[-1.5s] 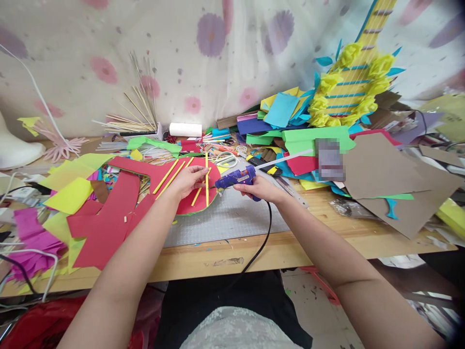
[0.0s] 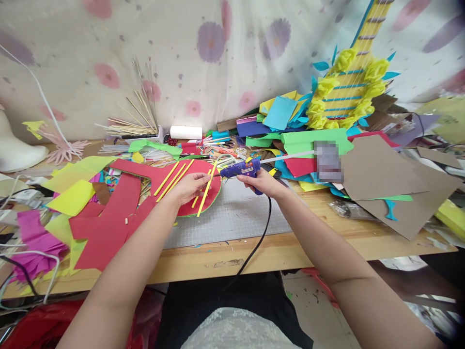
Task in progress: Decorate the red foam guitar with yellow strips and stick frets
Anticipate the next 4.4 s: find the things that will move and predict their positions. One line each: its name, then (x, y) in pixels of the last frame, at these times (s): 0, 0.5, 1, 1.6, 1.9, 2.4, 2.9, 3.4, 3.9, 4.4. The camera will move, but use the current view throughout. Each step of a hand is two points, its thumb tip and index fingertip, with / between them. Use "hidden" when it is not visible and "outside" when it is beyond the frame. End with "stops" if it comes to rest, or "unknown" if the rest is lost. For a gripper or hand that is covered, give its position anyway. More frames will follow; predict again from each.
blue hot glue gun: (243, 170) (241, 172) (244, 168) (247, 162) (248, 162) (243, 168) (238, 175) (236, 181) (263, 173) (261, 174)
yellow strip: (207, 188) (206, 189) (206, 189) (204, 192) (205, 192) (205, 191) (205, 188) (204, 185) (184, 185) (190, 184)
left hand: (214, 176)/(211, 180) (213, 177)/(210, 180) (213, 178)/(209, 182) (212, 180)/(208, 183) (212, 180)/(209, 183) (213, 179)/(210, 182) (211, 177)/(208, 180) (209, 173)/(204, 176) (195, 176)/(188, 176) (200, 180)/(195, 178)
right hand: (237, 177)/(246, 184) (236, 180)/(245, 186) (237, 175)/(247, 182) (240, 169)/(251, 177) (240, 168)/(252, 177) unknown

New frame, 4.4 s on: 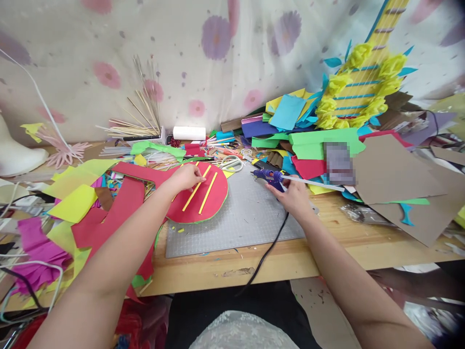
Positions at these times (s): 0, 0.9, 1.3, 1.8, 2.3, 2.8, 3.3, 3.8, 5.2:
red foam guitar cutout: (192, 191) (192, 191) (192, 191) (192, 191) (192, 191) (192, 191) (192, 191) (191, 188) (206, 192)
yellow strip: (196, 188) (198, 191) (198, 190) (198, 191) (197, 192) (198, 192) (198, 193) (199, 191) (208, 197)
yellow strip: hidden hidden hidden hidden hidden hidden hidden (188, 179) (207, 193)
yellow strip: hidden hidden hidden hidden hidden hidden hidden (183, 184) (205, 191)
yellow strip: (172, 182) (172, 182) (172, 182) (172, 182) (172, 182) (172, 182) (172, 182) (171, 164) (203, 189)
left hand: (206, 183)/(201, 182) (207, 184)/(201, 183) (206, 183)/(201, 183) (205, 183)/(200, 183) (205, 183)/(200, 183) (205, 183)/(200, 183) (205, 183)/(200, 183) (173, 158)/(170, 159) (185, 182)/(184, 181)
right hand: (267, 186)/(280, 184) (223, 180)/(228, 178) (223, 181)/(227, 179) (223, 181)/(227, 179) (223, 181)/(227, 179) (224, 181)/(227, 178) (223, 181)/(227, 178) (224, 185)/(224, 181) (237, 186)/(236, 186)

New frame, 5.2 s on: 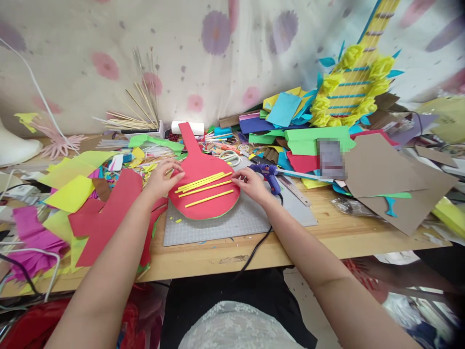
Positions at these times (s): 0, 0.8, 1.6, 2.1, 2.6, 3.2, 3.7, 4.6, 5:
yellow strip: (204, 184) (207, 181) (208, 180) (208, 180) (207, 181) (208, 176) (210, 169) (210, 174) (209, 175)
yellow strip: (203, 182) (205, 180) (205, 179) (205, 179) (205, 179) (208, 174) (210, 167) stops
yellow strip: (201, 180) (204, 178) (204, 177) (204, 177) (204, 177) (207, 168) (205, 160) stops
left hand: (183, 174)/(183, 173) (176, 174)/(177, 172) (186, 189)/(184, 190) (186, 190)/(183, 192) (186, 188)/(184, 189) (192, 170)/(194, 171) (197, 166)/(198, 166) (197, 177)/(199, 176) (197, 178)/(198, 176)
right hand: (234, 179)/(233, 179) (238, 176)/(235, 177) (231, 181)/(231, 182) (231, 181)/(231, 183) (232, 180)/(230, 180) (229, 174)/(230, 175) (228, 169)/(228, 170) (227, 170)/(226, 171) (227, 172)/(227, 172)

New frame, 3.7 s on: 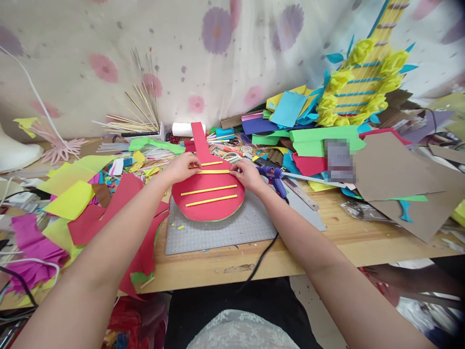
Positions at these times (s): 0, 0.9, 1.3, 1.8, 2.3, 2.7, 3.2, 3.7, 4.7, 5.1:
left hand: (199, 170)/(200, 169) (199, 181)/(201, 181) (200, 183)/(200, 180) (196, 179)/(197, 179) stops

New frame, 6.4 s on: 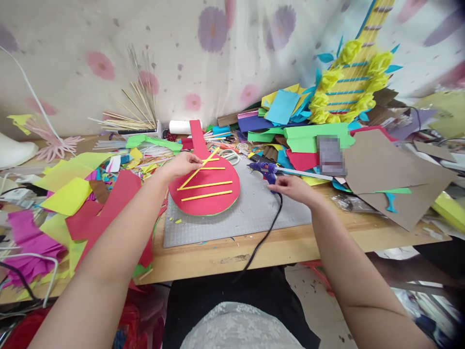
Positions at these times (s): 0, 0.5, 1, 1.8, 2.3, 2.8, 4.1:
blue hot glue gun: (266, 170) (263, 161) (233, 178) (232, 174) (234, 168) (237, 162) (246, 153)
yellow strip: (199, 169) (203, 171) (202, 169) (203, 170) (205, 171) (205, 174) (201, 182)
right hand: (264, 187)/(275, 191) (256, 170)/(255, 175) (231, 188)/(241, 193) (228, 184)/(237, 187) (230, 177)/(238, 181) (232, 171)/(240, 176) (240, 160)/(250, 169)

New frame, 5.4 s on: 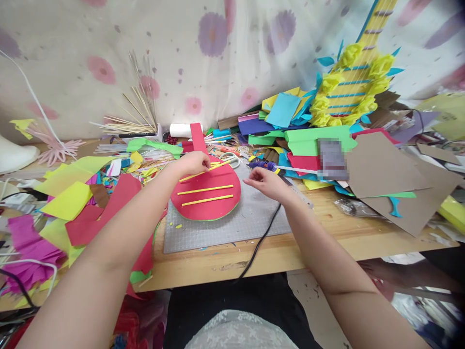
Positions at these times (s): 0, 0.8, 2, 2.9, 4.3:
yellow strip: (206, 171) (211, 177) (212, 178) (205, 179) (205, 181)
yellow strip: (212, 171) (212, 171) (212, 171) (203, 172) (202, 173)
yellow strip: (214, 164) (214, 164) (214, 164) (199, 165) (199, 166)
left hand: (206, 172)/(208, 172) (205, 176)/(207, 177) (206, 177)/(209, 178) (180, 174)/(180, 166) (184, 183)/(178, 168)
right hand: (245, 180)/(253, 182) (229, 172)/(229, 174) (228, 174)/(228, 176) (230, 170)/(229, 166) (229, 173)/(233, 171)

